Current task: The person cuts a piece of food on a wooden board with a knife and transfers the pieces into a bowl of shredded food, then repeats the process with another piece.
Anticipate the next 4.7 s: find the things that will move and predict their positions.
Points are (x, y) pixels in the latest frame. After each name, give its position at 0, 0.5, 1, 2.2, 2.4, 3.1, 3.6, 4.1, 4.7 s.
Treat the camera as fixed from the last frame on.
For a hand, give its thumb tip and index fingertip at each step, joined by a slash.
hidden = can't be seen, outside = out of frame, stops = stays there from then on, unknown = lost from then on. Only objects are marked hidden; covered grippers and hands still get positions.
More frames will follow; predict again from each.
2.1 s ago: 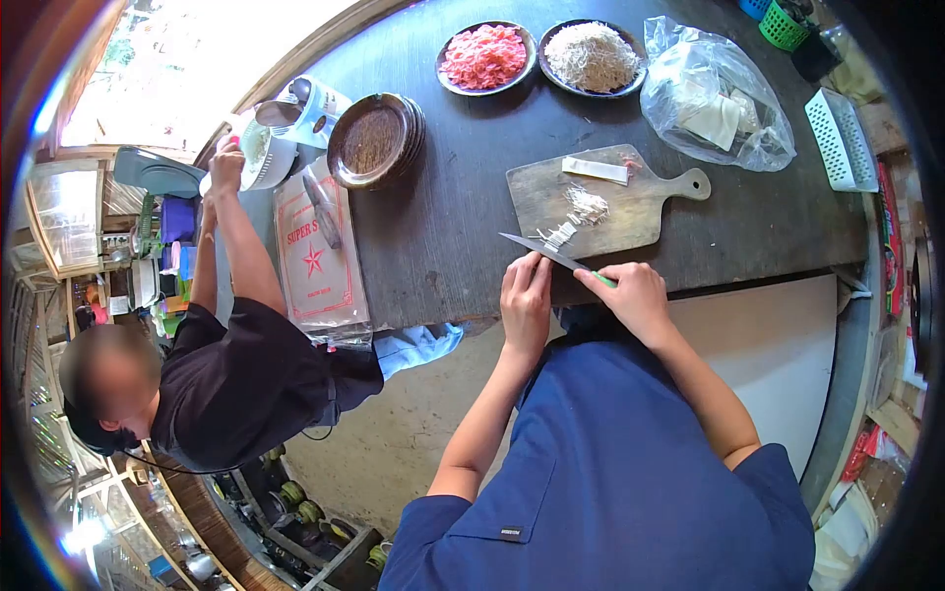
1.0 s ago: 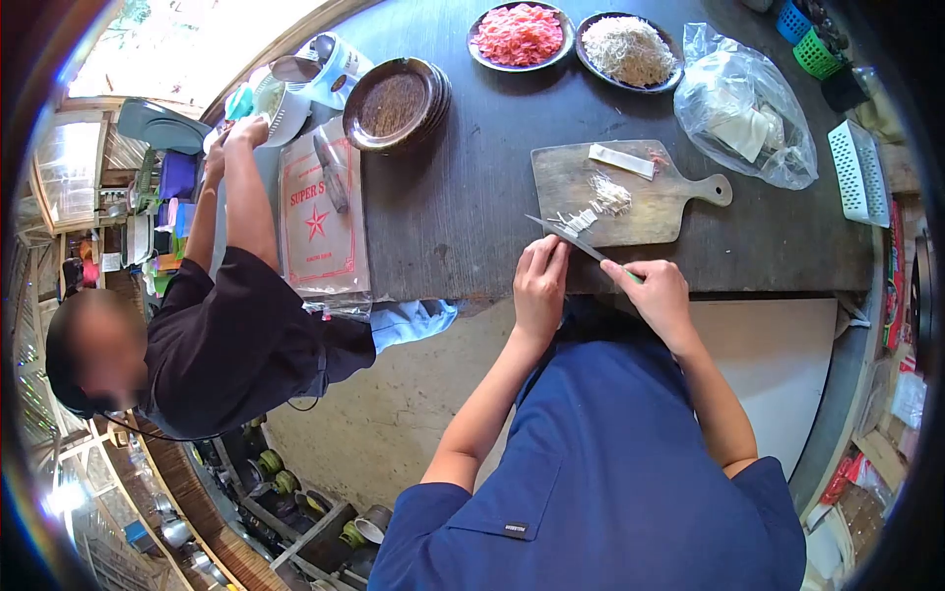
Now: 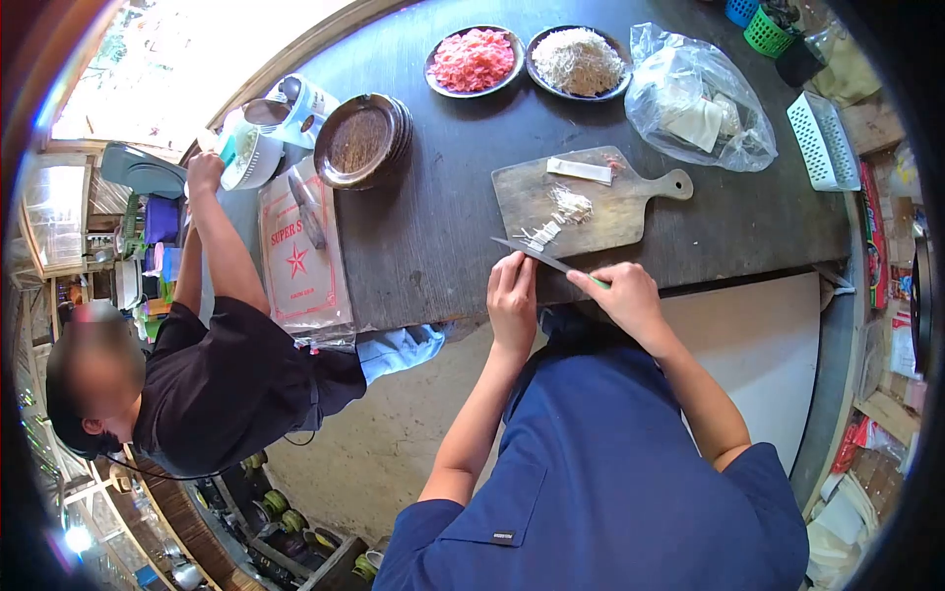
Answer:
green-handled knife: (554, 263) (553, 265) (588, 233) (609, 242) (608, 239) (608, 221) (599, 220) (623, 231) (612, 222)
short folded piece of pale food: (526, 254) (526, 254) (532, 255) (545, 243) stops
left hand: (532, 267)/(531, 253) (530, 272)/(528, 254) (532, 273)/(531, 256) (537, 223)/(532, 217) (546, 216)/(541, 209) (560, 202)/(560, 193) (546, 205)/(545, 193) stops
right hand: (571, 279)/(592, 288) (568, 279)/(590, 286) (595, 242)/(609, 273) (625, 264)/(620, 274) (623, 262)/(616, 272) (623, 239)/(613, 251) (612, 238)/(606, 248) (643, 242)/(638, 263) (635, 234)/(630, 249)

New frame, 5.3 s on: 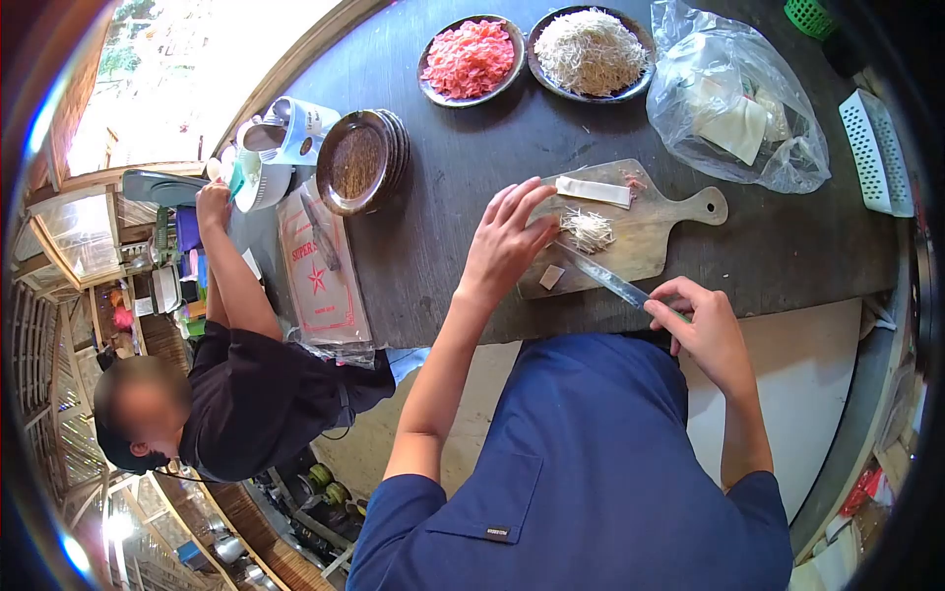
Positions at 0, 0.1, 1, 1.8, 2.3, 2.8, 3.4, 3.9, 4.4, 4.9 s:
green-handled knife: (623, 290) (616, 289) (603, 267) (596, 272) (597, 271) (594, 271) stops
left hand: (552, 230)/(552, 220) (547, 232)/(545, 224) (548, 265)/(541, 247) (555, 263)/(551, 242) (553, 262)/(550, 243) (551, 262)/(549, 243) (551, 262)/(550, 242) (548, 259)/(547, 242) (552, 284)/(541, 268) (549, 273)/(539, 261)
right hand: (651, 303)/(653, 302) (642, 303)/(648, 301) (631, 303)/(613, 271) stops

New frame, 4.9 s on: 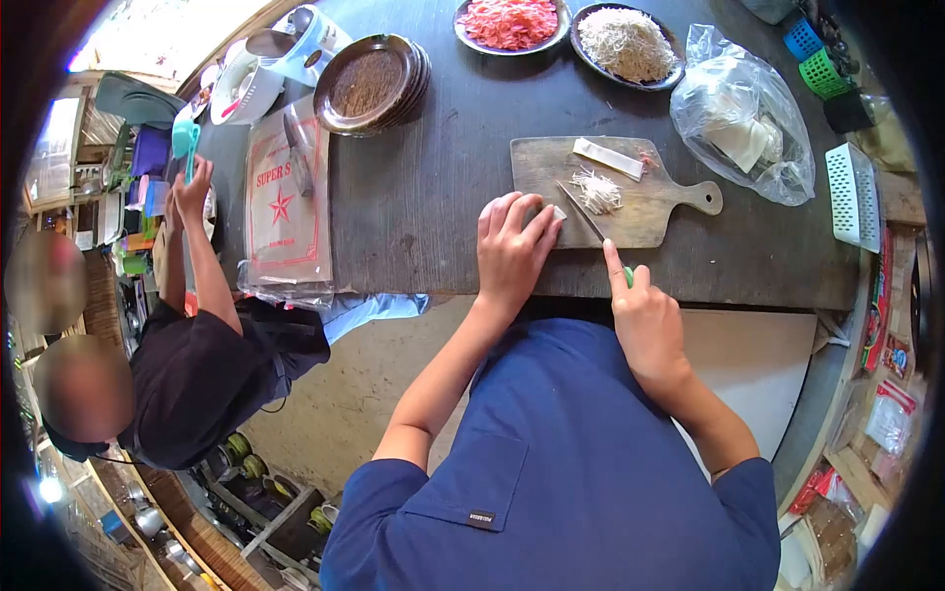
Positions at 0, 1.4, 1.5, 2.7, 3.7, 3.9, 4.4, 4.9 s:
green-handled knife: (598, 233) (591, 244) (583, 253) (579, 246) (574, 235) (582, 243) (576, 229) (567, 225)
left hand: (556, 225)/(549, 211) (544, 241)/(539, 226) (544, 241)/(543, 224) (537, 254)/(546, 215) stops
right hand: (628, 290)/(609, 245) (616, 284)/(611, 245) (608, 295)/(599, 257) (630, 302)/(591, 251) (601, 278)/(579, 237) (616, 289)/(592, 247) (604, 269)/(584, 229) (592, 263)/(570, 225)

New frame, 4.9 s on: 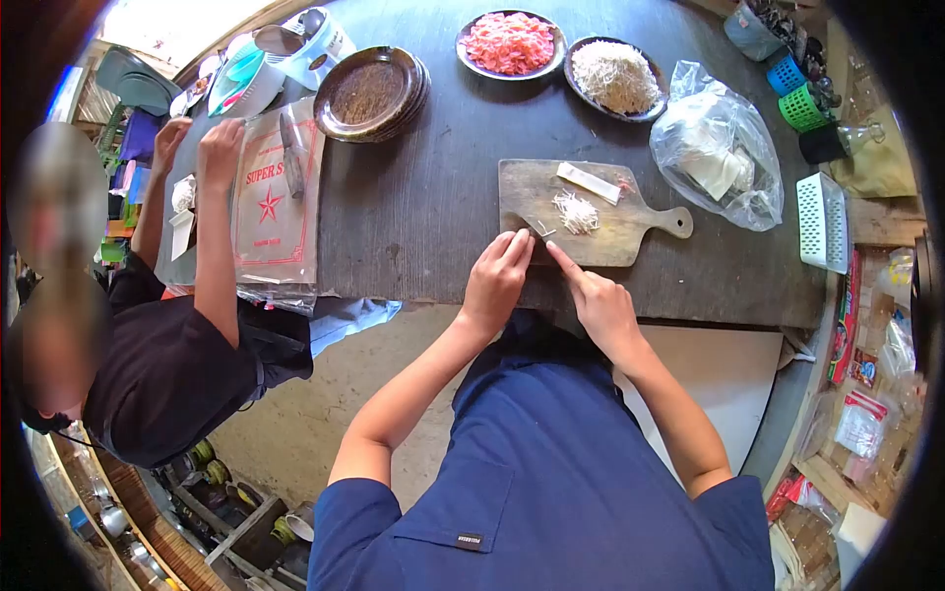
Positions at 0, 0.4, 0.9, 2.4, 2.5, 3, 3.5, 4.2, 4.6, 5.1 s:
green-handled knife: (548, 242) (548, 250) (545, 246) (551, 258) (553, 264) (547, 256) (543, 250) stops
right hand: (568, 279)/(551, 242) (572, 288)/(551, 252) (569, 283)/(550, 247) (574, 298)/(554, 260) (575, 304)/(556, 266) (566, 290)/(549, 257) (561, 285)/(547, 252) (567, 292)/(550, 259) stops

